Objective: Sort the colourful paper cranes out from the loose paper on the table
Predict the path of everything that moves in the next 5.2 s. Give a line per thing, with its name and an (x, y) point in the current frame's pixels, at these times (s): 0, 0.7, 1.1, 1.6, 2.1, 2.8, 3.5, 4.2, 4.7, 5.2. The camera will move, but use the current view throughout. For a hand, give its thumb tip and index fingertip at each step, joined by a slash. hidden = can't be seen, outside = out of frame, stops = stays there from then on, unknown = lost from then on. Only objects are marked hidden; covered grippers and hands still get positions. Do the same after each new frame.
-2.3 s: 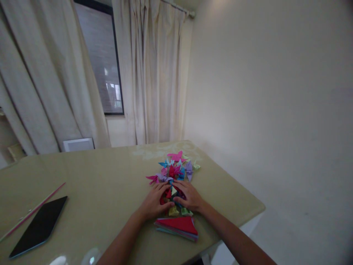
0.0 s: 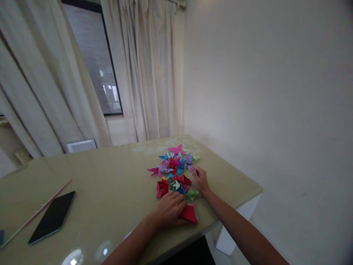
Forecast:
stack of folded paper triangles: (185, 213) (185, 211) (184, 210) (185, 210) (184, 211) (186, 209) (179, 208) (179, 208) (179, 208) (189, 186)
left hand: (191, 227)/(184, 208) (191, 224)/(181, 206) (190, 224)/(181, 205) (191, 223)/(183, 204) (190, 220)/(183, 202) (191, 218)/(185, 198) unknown
right hand: (191, 167)/(194, 176) (191, 167)/(194, 176) (190, 167)/(193, 176) (190, 167)/(193, 176) (191, 167)/(193, 176) (193, 168)/(194, 174) (222, 252)/(236, 196) unknown

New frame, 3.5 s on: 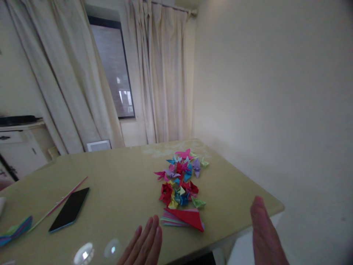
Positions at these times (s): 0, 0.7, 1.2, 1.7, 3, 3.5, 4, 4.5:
pile of colourful origami: (181, 179) (181, 179) (181, 179) (179, 179) (165, 184) (165, 178) (169, 173) (166, 179)
stack of folded paper triangles: (184, 219) (184, 219) (184, 219) (195, 195) hidden (153, 171) (151, 162) hidden

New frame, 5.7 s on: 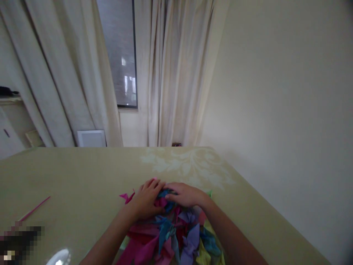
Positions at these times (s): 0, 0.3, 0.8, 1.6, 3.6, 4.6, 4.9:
left hand: (161, 212)/(165, 184) (160, 205)/(163, 191) (151, 200)/(152, 193) (151, 202)/(154, 193) (153, 208)/(158, 197) (163, 188)/(164, 182) outside/(202, 220)
right hand: (165, 200)/(159, 190) (170, 198)/(167, 183) (183, 231)/(178, 189) (175, 246)/(164, 209) (177, 240)/(163, 217) (195, 206)/(195, 177) (201, 219)/(189, 185)

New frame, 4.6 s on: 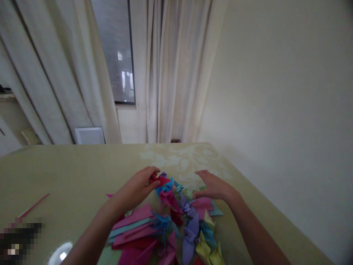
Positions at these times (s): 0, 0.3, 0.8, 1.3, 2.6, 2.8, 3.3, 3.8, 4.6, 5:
pile of colourful origami: (165, 221) (163, 217) (167, 216) (160, 223) (162, 215) (158, 215) (158, 211) (164, 214) (160, 219) (158, 223)
left hand: (161, 182)/(163, 177) outside/(199, 212) (170, 198)/(179, 185) (138, 230)/(147, 201) (156, 180)/(155, 185) (152, 176)/(147, 184) (148, 177)/(146, 181) (158, 209)/(159, 195) (126, 256)/(123, 216) outside/(173, 239)
right hand: (193, 199)/(193, 172) (198, 211)/(187, 179) (191, 191)/(185, 187) (172, 243)/(160, 196) (191, 224)/(180, 182) (187, 237)/(170, 189) (180, 204)/(171, 184) (197, 215)/(184, 187) (176, 180)/(172, 167) (150, 186)/(136, 180)

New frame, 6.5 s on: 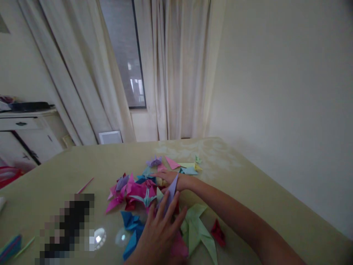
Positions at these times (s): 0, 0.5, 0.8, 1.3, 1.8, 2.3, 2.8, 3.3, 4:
pile of colourful origami: (146, 197) (139, 193) (144, 190) (136, 190) (138, 192) (135, 188) stops
pale green paper pinwheel: (195, 225) (195, 225) (195, 225) (185, 184) (173, 190) (174, 192) (193, 175) (184, 168) (188, 156)
small red origami piece: (218, 233) (218, 233) (218, 233) (218, 233) (212, 205) (201, 168) (201, 161) stops
small pale yellow origami piece: (160, 181) (166, 173) (166, 173) hidden hidden hidden hidden hidden (174, 178)
left hand: (183, 260)/(187, 206) (161, 181)/(164, 170) (146, 171)/(144, 160) (189, 196)/(192, 183) (174, 213)/(181, 201) (168, 205)/(173, 197) (179, 178)/(177, 179) (178, 165)/(176, 167) (172, 185)/(176, 181)
right hand: (162, 191)/(152, 175) (194, 169)/(199, 156) (171, 162)/(172, 159) (196, 184)/(194, 178) (220, 207)/(219, 207) (207, 170)/(205, 171) (199, 183)/(188, 171) (188, 169)/(187, 169) (188, 183)/(187, 174)

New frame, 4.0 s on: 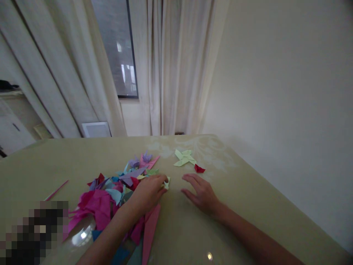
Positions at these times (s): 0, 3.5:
small pale yellow origami piece: (167, 183) (188, 172)
green paper crane: (152, 173) (181, 171)
left hand: (164, 190)/(168, 185) (180, 194)/(183, 181)
right hand: (183, 188)/(181, 177) (186, 164)/(186, 160)

